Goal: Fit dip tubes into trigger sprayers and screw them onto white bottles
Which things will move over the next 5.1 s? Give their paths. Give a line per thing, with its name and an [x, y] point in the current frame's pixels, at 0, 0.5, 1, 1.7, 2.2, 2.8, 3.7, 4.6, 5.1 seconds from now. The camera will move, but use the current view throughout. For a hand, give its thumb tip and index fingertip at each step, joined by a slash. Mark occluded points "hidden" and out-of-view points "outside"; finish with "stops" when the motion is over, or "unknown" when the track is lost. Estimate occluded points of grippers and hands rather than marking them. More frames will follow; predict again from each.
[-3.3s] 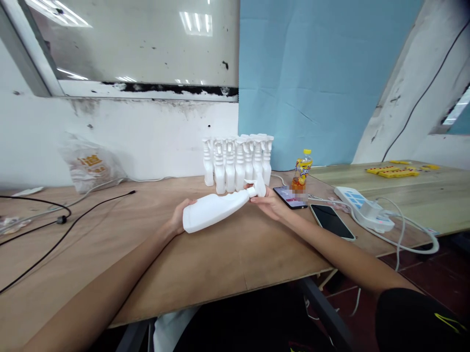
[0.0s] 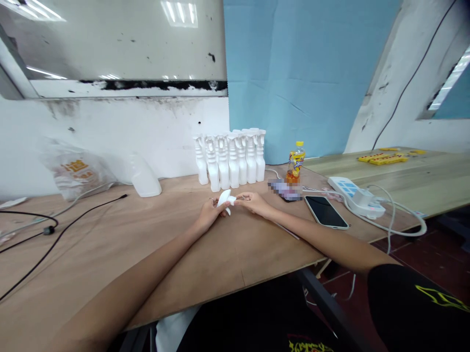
white trigger sprayer: [226, 199] [220, 199] [219, 199] [216, 202] [220, 203] [217, 206] [225, 206] stops
slim metal pick tool: hidden hidden hidden [252, 195] [246, 200] [244, 197] [252, 198] [258, 191] [264, 182]
left hand: [231, 201]/[228, 202] [224, 197]/[219, 197] [220, 195]/[218, 197] [217, 190]/[218, 202] [223, 193]/[222, 204] [219, 193]/[217, 206] [227, 202]/[223, 205] [221, 196]/[216, 197] [208, 178]/[202, 175]

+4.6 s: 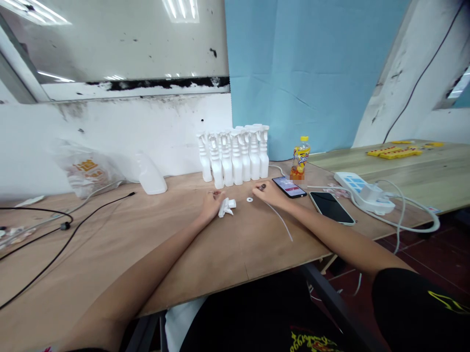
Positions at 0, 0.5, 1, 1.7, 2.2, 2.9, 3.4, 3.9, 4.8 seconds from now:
white plastic bottle: [206, 165] [205, 165] [197, 173] [208, 193] [224, 200] [228, 210] [231, 211] [234, 211] [199, 202]
white trigger sprayer: [201, 139] [201, 140] [187, 142] [239, 148] [259, 163] [256, 167] [255, 168] [260, 167] [281, 151]
white trigger sprayer: [213, 141] [213, 141] [213, 141] [213, 141] [190, 148] [212, 141] stops
slim metal pick tool: [261, 188] [267, 178] [264, 183] [263, 177] [269, 174] [266, 178] [266, 178] [269, 178] [272, 175]
left hand: [224, 193]/[220, 194] [211, 176]/[205, 173] [199, 181]/[194, 181] [190, 194]/[194, 192] [196, 180]/[194, 178] [222, 164]/[210, 158] [228, 192]/[219, 182] [232, 234]/[228, 202] [186, 205]/[205, 200]
right hand: [256, 191]/[257, 197] [266, 186]/[270, 193] [260, 189]/[262, 195] [255, 179]/[250, 179] [258, 174]/[262, 179] [258, 176]/[258, 183] [258, 175]/[260, 184] [256, 177]/[259, 181] [279, 152]/[276, 154]

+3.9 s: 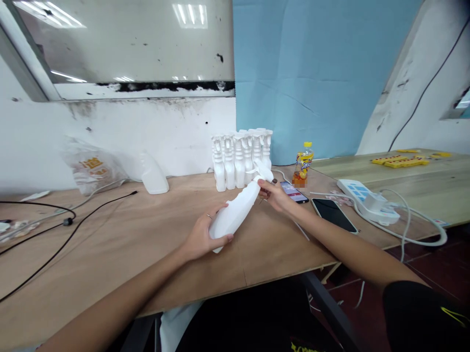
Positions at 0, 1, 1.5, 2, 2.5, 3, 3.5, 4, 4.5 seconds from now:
white plastic bottle: [234, 214] [200, 203] [182, 174] [176, 171] stops
white trigger sprayer: [263, 171] [284, 156] [267, 174] [269, 175] [270, 176] [254, 179] [228, 206] stops
thin translucent dip tube: hidden [267, 183] [295, 217] [289, 212] [284, 207] stops
slim metal pick tool: [271, 183] [275, 179] [280, 190] [278, 184] [276, 179] [267, 196] [255, 207] [255, 203] [252, 204]
left hand: [231, 237]/[229, 205] [187, 206]/[206, 202] [193, 184]/[172, 171] [189, 179]/[166, 170] [209, 192]/[205, 187] [229, 204]/[227, 191] [227, 201]/[232, 203] [228, 198]/[230, 205] [228, 195]/[226, 203]
right hand: [258, 181]/[260, 185] [282, 157]/[279, 158] [267, 171]/[274, 177] unknown

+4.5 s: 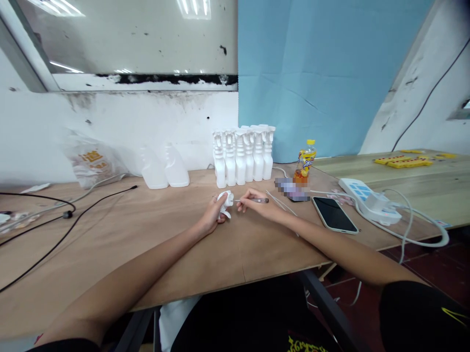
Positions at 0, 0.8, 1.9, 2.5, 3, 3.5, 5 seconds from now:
white plastic bottle: [220, 170] [220, 170] [220, 170] [220, 170] [220, 170] [220, 170] [240, 232]
white trigger sprayer: [217, 138] [217, 138] [217, 138] [217, 138] [217, 138] [217, 138] [257, 171]
slim metal pick tool: [253, 200] [252, 205] [255, 207] [268, 188] [256, 197] [264, 191] [266, 186]
left hand: [229, 192]/[227, 199] [233, 194]/[229, 203] [228, 193]/[223, 193] [228, 197]/[226, 196] [227, 200]/[224, 197] [221, 193]/[220, 190] [236, 206]/[240, 218]
right hand: [240, 201]/[244, 204] [241, 204]/[246, 209] [244, 206]/[232, 204] [257, 184]/[254, 192] [245, 200]/[242, 201] [256, 194]/[256, 201] [260, 180]/[255, 182]

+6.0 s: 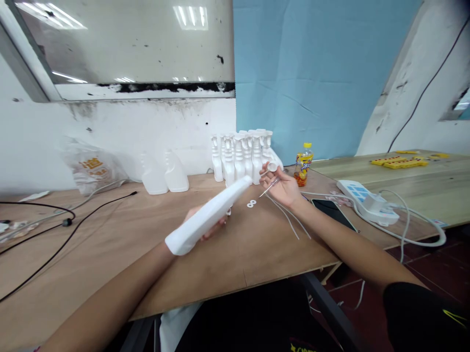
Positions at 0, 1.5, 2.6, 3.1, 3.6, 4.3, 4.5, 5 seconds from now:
white plastic bottle: [206, 218] [149, 183] stops
white trigger sprayer: [272, 159] [270, 183] [239, 196] [230, 198] [232, 199] [231, 197] [228, 194] [209, 189]
thin translucent dip tube: [257, 177] [293, 220] hidden [299, 219] stops
slim metal pick tool: [269, 187] [276, 192] [256, 203] [263, 192] [259, 209] [260, 207] [260, 205] [264, 198]
left hand: [219, 197]/[228, 209] [153, 194]/[140, 192] [245, 204]/[241, 200] [231, 198]/[233, 204] [235, 200]/[232, 208] [230, 194]/[231, 204] [230, 194]/[229, 201] [213, 190]/[208, 196]
right hand: [273, 166]/[269, 168] [264, 184]/[269, 185] [249, 205]/[240, 195] [253, 193]/[248, 197] [248, 207]/[250, 212] [248, 208]/[235, 199] [248, 204]/[236, 197] [252, 197]/[248, 203]

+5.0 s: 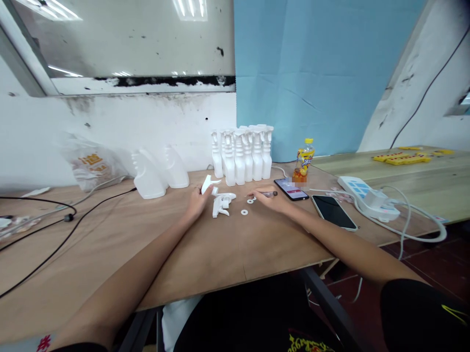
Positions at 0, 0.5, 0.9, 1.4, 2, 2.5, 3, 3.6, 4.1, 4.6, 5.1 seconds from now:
white plastic bottle: [217, 162] [217, 162] [217, 162] [212, 161] [206, 179] [239, 217] [236, 218] [210, 205] [191, 195] [174, 179] [171, 178]
white trigger sprayer: [209, 185] [206, 197] [210, 201] stops
white trigger sprayer: [214, 137] [214, 137] [214, 137] [206, 133] [211, 124] [262, 167] [264, 168] [261, 171] [282, 156] [272, 163] [269, 164]
thin translucent dip tube: hidden hidden hidden hidden hidden hidden hidden hidden [248, 161] [255, 206] [256, 209]
slim metal pick tool: [264, 194] [266, 191] [267, 189] [266, 190] [273, 176] [281, 175] [281, 177] [282, 174] [283, 172] [283, 174] [278, 173]
small white ring gasket: [244, 212] [251, 206] [257, 202] stops
left hand: [213, 186]/[208, 192] [210, 193]/[206, 198] [219, 173]/[216, 165] [216, 172]/[212, 166] [190, 186]/[187, 171] [230, 214]/[230, 200] [224, 206]/[229, 201] unknown

